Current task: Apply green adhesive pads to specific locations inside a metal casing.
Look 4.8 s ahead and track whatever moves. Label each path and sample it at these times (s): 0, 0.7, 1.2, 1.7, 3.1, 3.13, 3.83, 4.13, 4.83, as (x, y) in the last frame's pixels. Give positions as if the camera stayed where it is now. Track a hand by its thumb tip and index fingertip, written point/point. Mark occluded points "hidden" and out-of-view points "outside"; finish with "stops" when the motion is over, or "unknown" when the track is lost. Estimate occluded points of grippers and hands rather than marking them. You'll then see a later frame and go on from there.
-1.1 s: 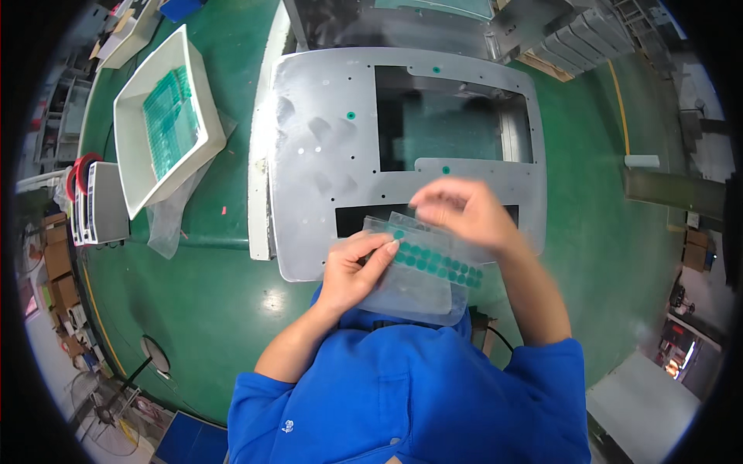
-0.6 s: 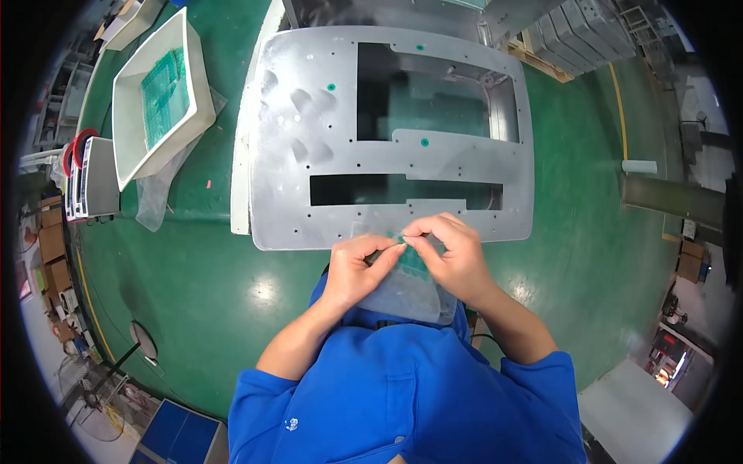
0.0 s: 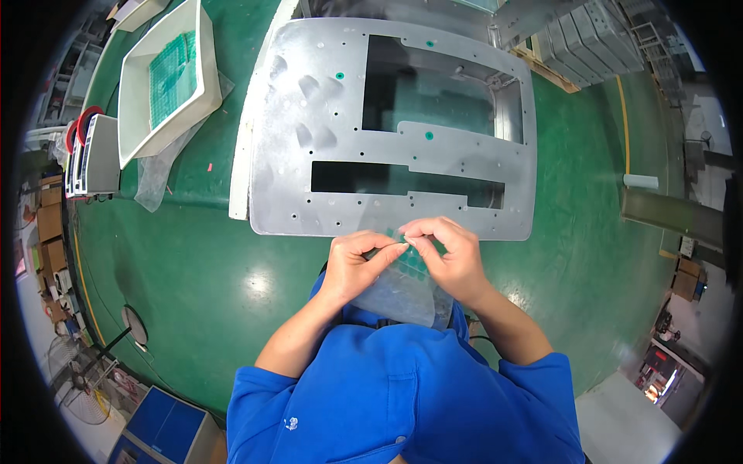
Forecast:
green pad sheet with clear plastic bag: (406, 269) (405, 261) (407, 256) (409, 255) (416, 294) (416, 296) (410, 299) (409, 288) (410, 286)
round green adhesive pad: (403, 238) (415, 159) stops
round green adhesive pad: hidden hidden hidden hidden hidden hidden (439, 275) (459, 204) (455, 203)
left hand: (400, 249)/(396, 248) (387, 235)/(384, 236) (389, 230)/(388, 232) (390, 227)/(388, 229) (404, 291)/(395, 280) (404, 293)/(394, 282) (393, 291)/(387, 289) (387, 281)/(382, 278) (390, 276)/(385, 274)
right hand: (416, 237)/(416, 232) (426, 158)/(426, 158) (427, 159)/(426, 161) (425, 160)/(427, 160) (441, 289)/(439, 286) (442, 288)/(440, 285) (451, 277)/(450, 273) (468, 210)/(469, 208) (463, 203)/(463, 203)

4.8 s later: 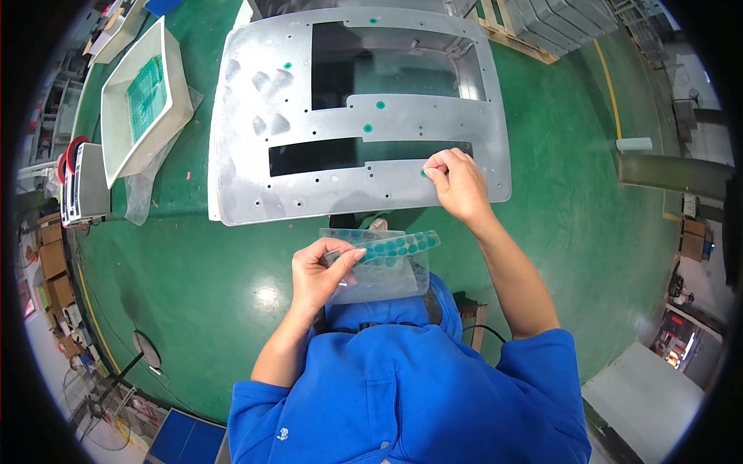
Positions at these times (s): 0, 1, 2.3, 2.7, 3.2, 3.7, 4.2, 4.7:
silver metal casing: (361, 114) (361, 114) (361, 114) (361, 114) (361, 114) (361, 114) (353, 102) (365, 17)
green pad sheet with clear plastic bag: (382, 261) (358, 163) (406, 116) (407, 115) (402, 120) (227, 220) (216, 187) (253, 2)
round green adhesive pad: hidden (392, 112) (485, 64) (485, 64) (481, 61) (477, 57) hidden hidden
left hand: (359, 253)/(353, 251) (338, 149)/(333, 148) (383, 83)/(375, 89) (384, 82)/(376, 88) (375, 85)/(369, 90) (189, 214)/(185, 214) (165, 191)/(167, 196) outside
right hand: (431, 171)/(432, 171) (403, 148)/(405, 142) (486, 83)/(485, 81) (486, 83)/(486, 82) (481, 83)/(486, 72) (351, 180)/(357, 168) (317, 59)/(360, 77) (500, 51)/(496, 52)

